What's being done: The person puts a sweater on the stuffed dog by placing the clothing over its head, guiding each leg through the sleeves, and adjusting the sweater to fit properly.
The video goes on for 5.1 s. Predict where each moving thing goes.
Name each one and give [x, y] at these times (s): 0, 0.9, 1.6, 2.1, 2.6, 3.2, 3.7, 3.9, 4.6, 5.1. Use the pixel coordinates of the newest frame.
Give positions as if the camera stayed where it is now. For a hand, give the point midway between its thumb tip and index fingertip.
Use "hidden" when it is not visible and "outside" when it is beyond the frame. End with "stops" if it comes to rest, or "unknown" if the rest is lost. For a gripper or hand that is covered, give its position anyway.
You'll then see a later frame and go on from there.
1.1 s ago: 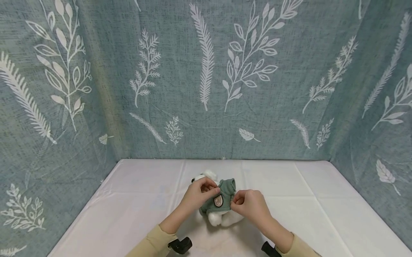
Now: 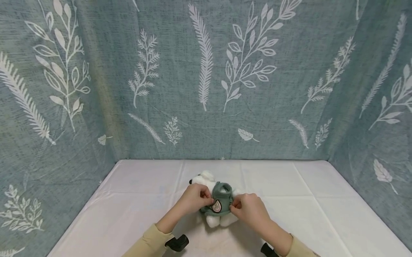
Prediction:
left hand: [204, 199] [212, 194] [214, 195] [214, 195] [214, 202] [206, 209] [197, 206] [195, 202] [207, 196] [209, 189]
right hand: [224, 205] [220, 190] [219, 194] [220, 191] [222, 189] [217, 189] [219, 191] [219, 191] [221, 189] [218, 192]

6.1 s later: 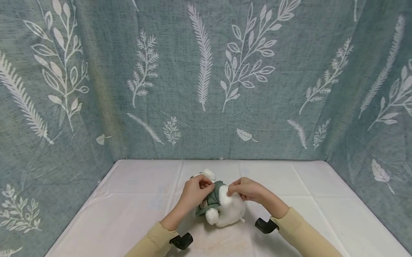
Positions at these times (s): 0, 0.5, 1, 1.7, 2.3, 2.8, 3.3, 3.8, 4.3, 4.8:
white stuffed dog: [220, 201] [221, 201] [220, 202] [218, 199] [218, 198] [220, 191] [215, 185] [218, 190] [225, 197] [224, 197]
green dog sweater: [212, 198] [211, 199] [211, 197] [209, 196] [212, 193] [218, 183] [216, 181] [220, 184] [227, 188] [226, 187]
left hand: [206, 183] [211, 181] [203, 179] [194, 201] [200, 200] [202, 185] [198, 174] [204, 177] [207, 176] [208, 183]
right hand: [219, 191] [218, 193] [219, 193] [215, 182] [214, 186] [220, 183] [218, 188] [221, 198] [228, 191] [226, 189]

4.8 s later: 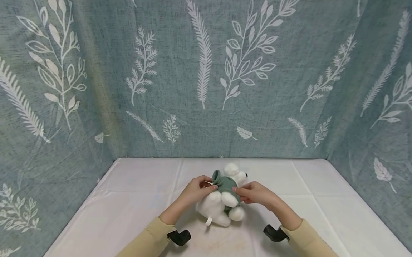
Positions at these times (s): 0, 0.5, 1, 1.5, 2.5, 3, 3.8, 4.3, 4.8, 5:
green dog sweater: [226, 186] [222, 186] [226, 190] [227, 193] [228, 193] [229, 191] [228, 192] stops
left hand: [207, 182] [207, 189] [213, 198] [208, 202] [214, 184] [217, 178] [214, 178] [218, 190] [220, 189] [220, 188]
right hand: [226, 188] [221, 185] [220, 183] [226, 175] [233, 185] [237, 180] [234, 185] [227, 182] [227, 193] [226, 191]

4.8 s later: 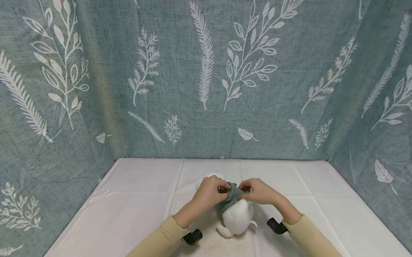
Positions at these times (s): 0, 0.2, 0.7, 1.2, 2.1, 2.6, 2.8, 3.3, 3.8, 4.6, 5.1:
right hand: [228, 194] [227, 192] [226, 191] [229, 193] [231, 193] [231, 196] [232, 197] [233, 200] [229, 199] [233, 202] [235, 198]

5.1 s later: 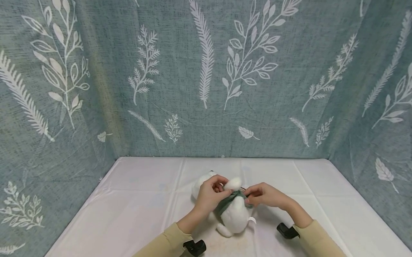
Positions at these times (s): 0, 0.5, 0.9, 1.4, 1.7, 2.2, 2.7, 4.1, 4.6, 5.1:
white stuffed dog: [227, 202] [228, 201] [228, 201] [229, 195] [228, 189] [228, 181] [229, 177] [224, 189] [223, 190] [220, 190]
green dog sweater: [229, 198] [229, 198] [229, 197] [231, 197] [233, 194] [232, 190] [231, 188] [229, 200] [228, 201] [222, 196]
left hand: [222, 184] [215, 187] [212, 196] [210, 188] [211, 183] [213, 178] [214, 178] [207, 164] [211, 168] [201, 163]
right hand: [235, 196] [237, 177] [232, 187] [231, 185] [231, 179] [231, 178] [231, 181] [220, 167] [220, 166] [226, 178]

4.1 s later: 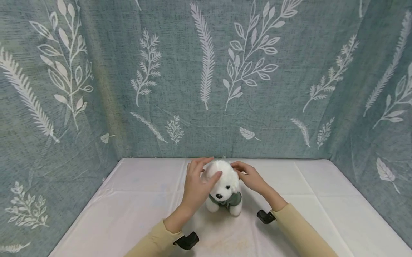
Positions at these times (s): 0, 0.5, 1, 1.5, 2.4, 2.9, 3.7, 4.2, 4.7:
green dog sweater: [230, 200] [229, 201] [223, 196] [223, 196] [226, 195] stops
right hand: [221, 167] [221, 167] [227, 178] [231, 182] [236, 193] [235, 201] [235, 206] [224, 179] [226, 182]

